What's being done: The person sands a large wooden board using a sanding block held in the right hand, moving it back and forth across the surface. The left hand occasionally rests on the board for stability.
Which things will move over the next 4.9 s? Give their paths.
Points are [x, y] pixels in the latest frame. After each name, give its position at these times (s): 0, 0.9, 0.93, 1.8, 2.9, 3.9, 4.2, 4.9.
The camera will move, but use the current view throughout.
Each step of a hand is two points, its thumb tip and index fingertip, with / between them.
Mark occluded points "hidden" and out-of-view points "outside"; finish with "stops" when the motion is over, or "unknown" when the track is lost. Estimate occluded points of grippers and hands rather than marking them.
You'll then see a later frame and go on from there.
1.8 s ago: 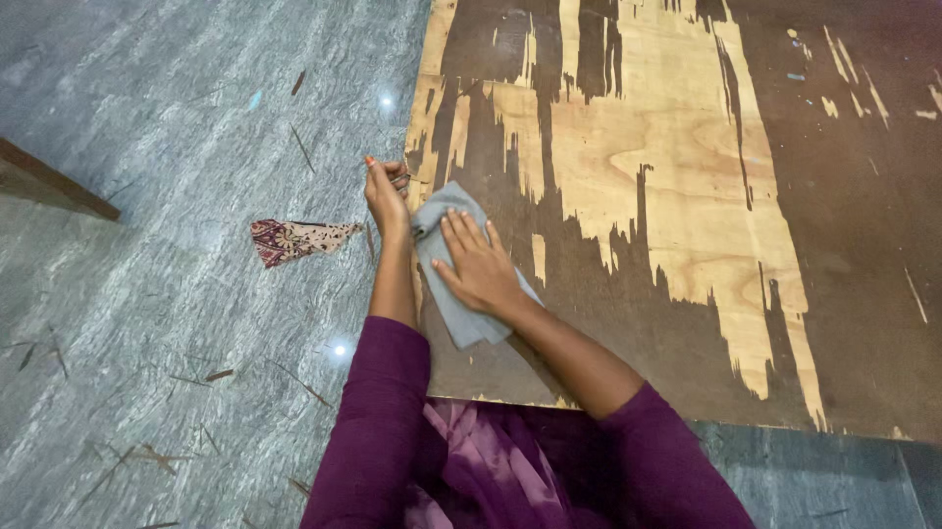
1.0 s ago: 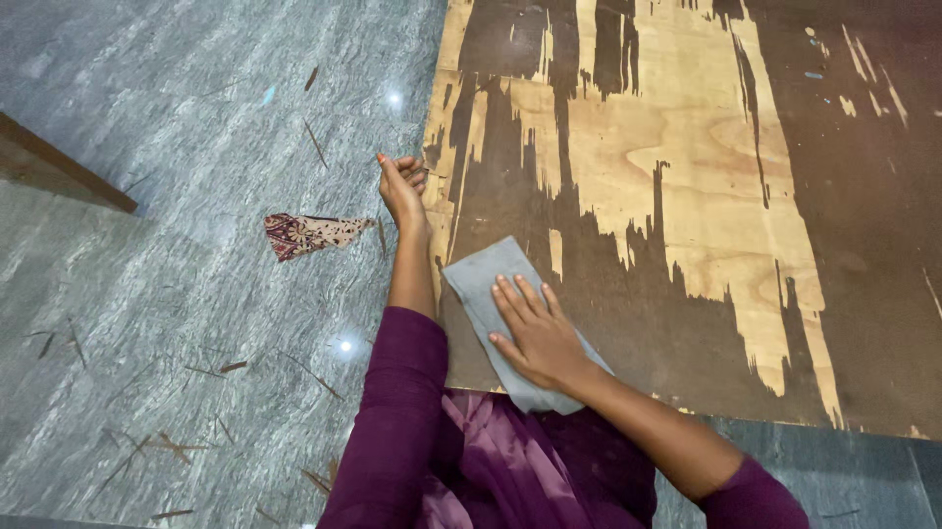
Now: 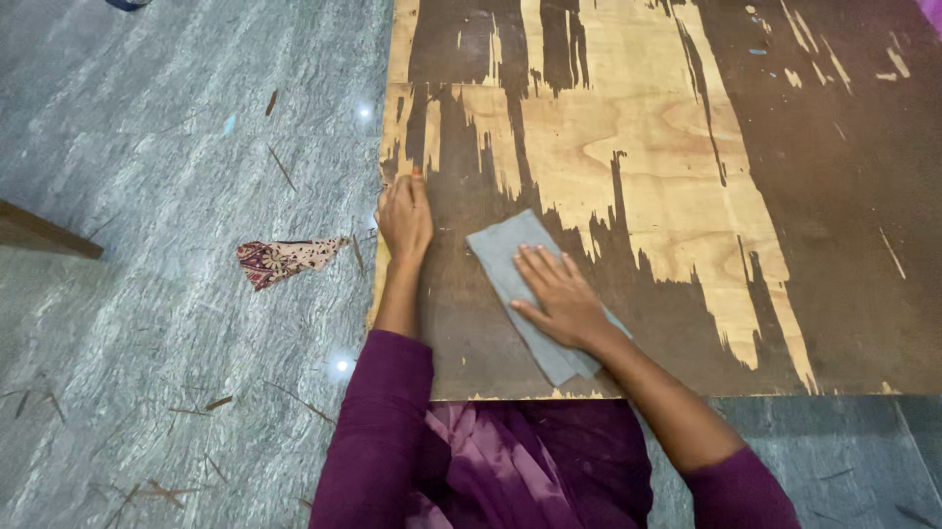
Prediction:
grey folded sanding cloth: [545, 297] [525, 285] [533, 284] [514, 323] [512, 304] [476, 197] [475, 247] [476, 204]
left hand: [417, 177]/[417, 185] [457, 188]/[432, 177] [458, 188]/[432, 176] [464, 189]/[437, 174] [464, 188]/[442, 177] [406, 170]/[403, 163] [403, 166]/[407, 161] [411, 173]/[417, 167]
right hand: [514, 302]/[518, 254] [497, 290]/[500, 244] [509, 286]/[513, 241] [471, 345]/[488, 285] [473, 310]/[479, 258] [444, 199]/[452, 162] [440, 255]/[430, 217] [448, 204]/[452, 167]

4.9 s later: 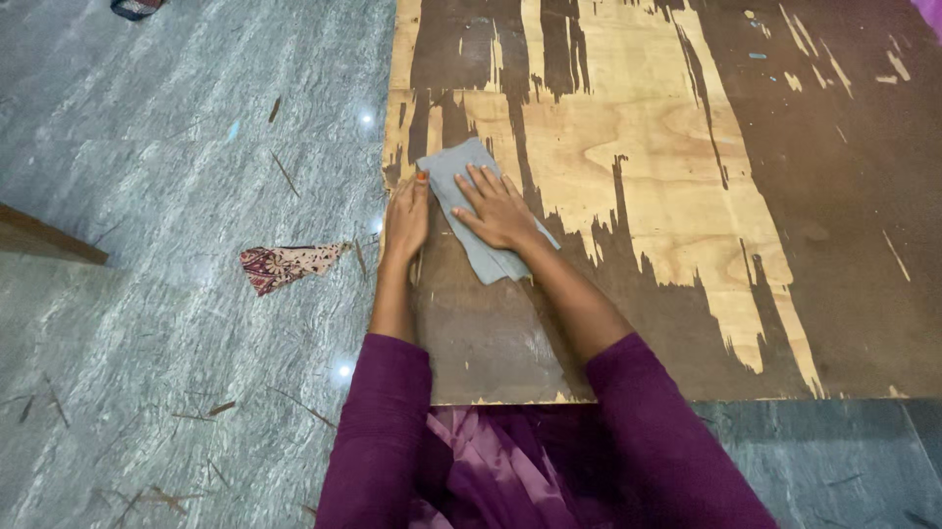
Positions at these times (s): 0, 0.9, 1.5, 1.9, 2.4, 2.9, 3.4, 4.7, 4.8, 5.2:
grey folded sanding cloth: [483, 210] [477, 259] [468, 337] [470, 270] [564, 297] [474, 286] [570, 280] [495, 344] [481, 331] [529, 249]
left hand: [418, 180]/[424, 174] [335, 192]/[363, 183] [337, 192]/[364, 183] [337, 188]/[365, 180] [343, 186]/[372, 176] [345, 182]/[374, 175] [381, 171]/[403, 176] [397, 172]/[413, 180] [396, 171]/[413, 178] [401, 172]/[417, 185]
right hand: [455, 211]/[458, 174] [454, 261]/[443, 224] [437, 357]/[419, 310] [443, 274]/[436, 233] [536, 298]/[539, 253] [445, 291]/[441, 246] [547, 273]/[556, 233] [469, 357]/[462, 306] [447, 350]/[436, 305] [500, 247]/[504, 207]

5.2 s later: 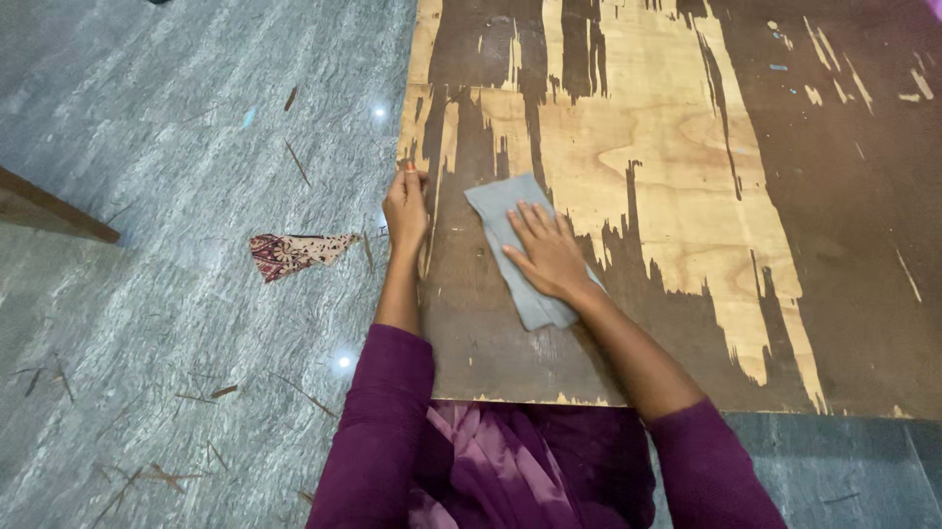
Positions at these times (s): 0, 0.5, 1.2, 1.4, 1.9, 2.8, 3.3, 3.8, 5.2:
grey folded sanding cloth: [534, 251] [667, 320] [662, 337] [681, 334] [489, 341] [480, 314] [509, 284] [495, 301] [494, 308]
left hand: [410, 168]/[425, 182] [419, 168]/[430, 179] [400, 172]/[395, 176] [404, 175]/[401, 181] [406, 174]/[393, 179] [399, 173]/[397, 179] [394, 170]/[403, 185] [439, 172]/[435, 169] [527, 314]/[488, 267]
right hand: [505, 248]/[511, 209] [634, 305]/[664, 273] [639, 322]/[660, 286] [648, 320]/[678, 287] [463, 368]/[470, 312] [450, 329]/[442, 281] [483, 289]/[485, 245] [461, 316]/[448, 268] [606, 171]/[575, 184]

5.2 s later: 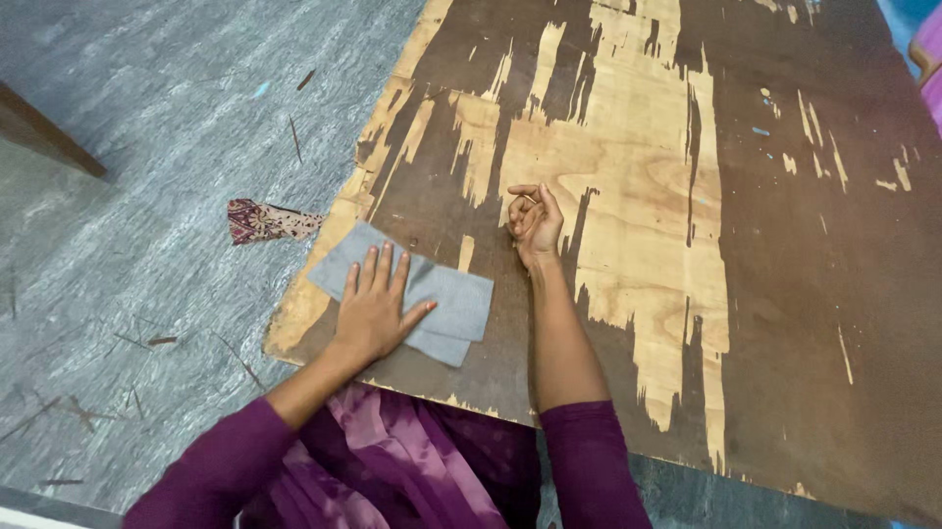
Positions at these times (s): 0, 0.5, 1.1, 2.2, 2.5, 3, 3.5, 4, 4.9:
grey folded sanding cloth: [402, 294] [428, 211] [409, 300] [401, 315] [408, 329] [434, 222] [412, 336] [433, 211] [434, 228]
left hand: [432, 307]/[406, 253] [459, 217]/[424, 172] [434, 313]/[405, 259] [419, 311]/[397, 265] [428, 329]/[406, 279] [454, 218]/[431, 181] [433, 339]/[414, 287] [456, 206]/[432, 171] [454, 223]/[428, 184]
right hand: [546, 184]/[515, 192] [543, 182]/[514, 187] [551, 179]/[521, 182] [548, 176]/[518, 178] [547, 177]/[518, 178] [553, 178]/[522, 178] [555, 177]/[524, 177] stops

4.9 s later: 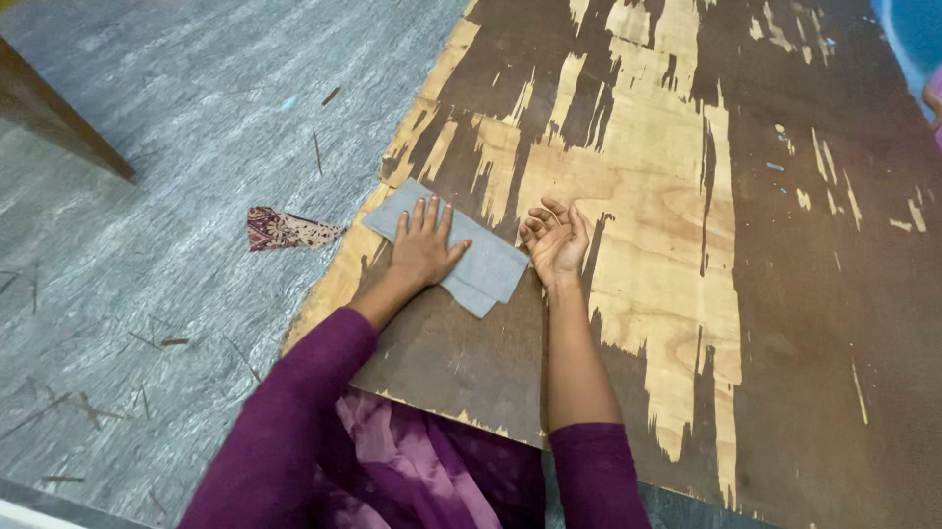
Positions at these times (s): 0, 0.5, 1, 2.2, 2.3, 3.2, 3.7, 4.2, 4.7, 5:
grey folded sanding cloth: [447, 247] [484, 372] [476, 255] [447, 236] [439, 262] [447, 229] [394, 352] [465, 221] [433, 364] [462, 269]
left hand: [467, 243]/[444, 204] [503, 383]/[510, 334] [499, 253]/[483, 215] [465, 230]/[435, 194] [456, 254]/[425, 214] [464, 219]/[431, 187] [413, 346]/[375, 300] [484, 212]/[448, 183] [452, 371]/[429, 314] [481, 266]/[459, 223]
right hand: [576, 207]/[546, 202] [603, 212]/[573, 202] [603, 214]/[576, 204] [596, 213]/[568, 204] [597, 211]/[569, 204] [594, 213]/[567, 207] [595, 212]/[569, 205] [597, 209]/[570, 203] [603, 211]/[578, 204] [618, 216]/[593, 206]

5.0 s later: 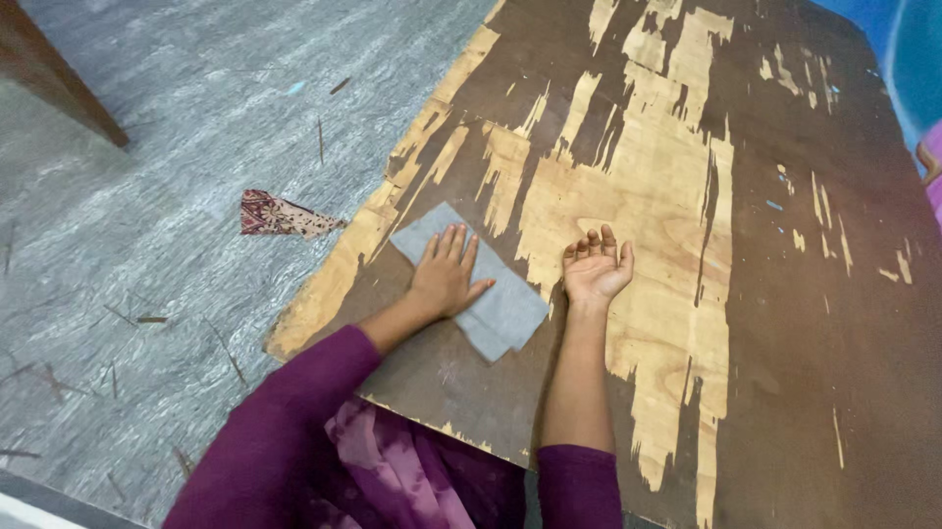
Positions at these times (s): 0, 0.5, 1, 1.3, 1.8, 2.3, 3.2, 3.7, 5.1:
grey folded sanding cloth: [469, 281] [492, 408] [449, 252] [389, 353] [461, 245] [435, 364] [432, 354] [513, 292] [436, 262]
left hand: [490, 279]/[471, 233] [497, 439]/[524, 389] [471, 250]/[439, 208] [405, 354]/[370, 301] [482, 241]/[456, 204] [450, 369]/[441, 312] [446, 360]/[431, 302] [531, 293]/[519, 249] [451, 265]/[441, 218]
right hand: [631, 245]/[606, 231] [649, 261]/[629, 247] [643, 256]/[622, 242] stops

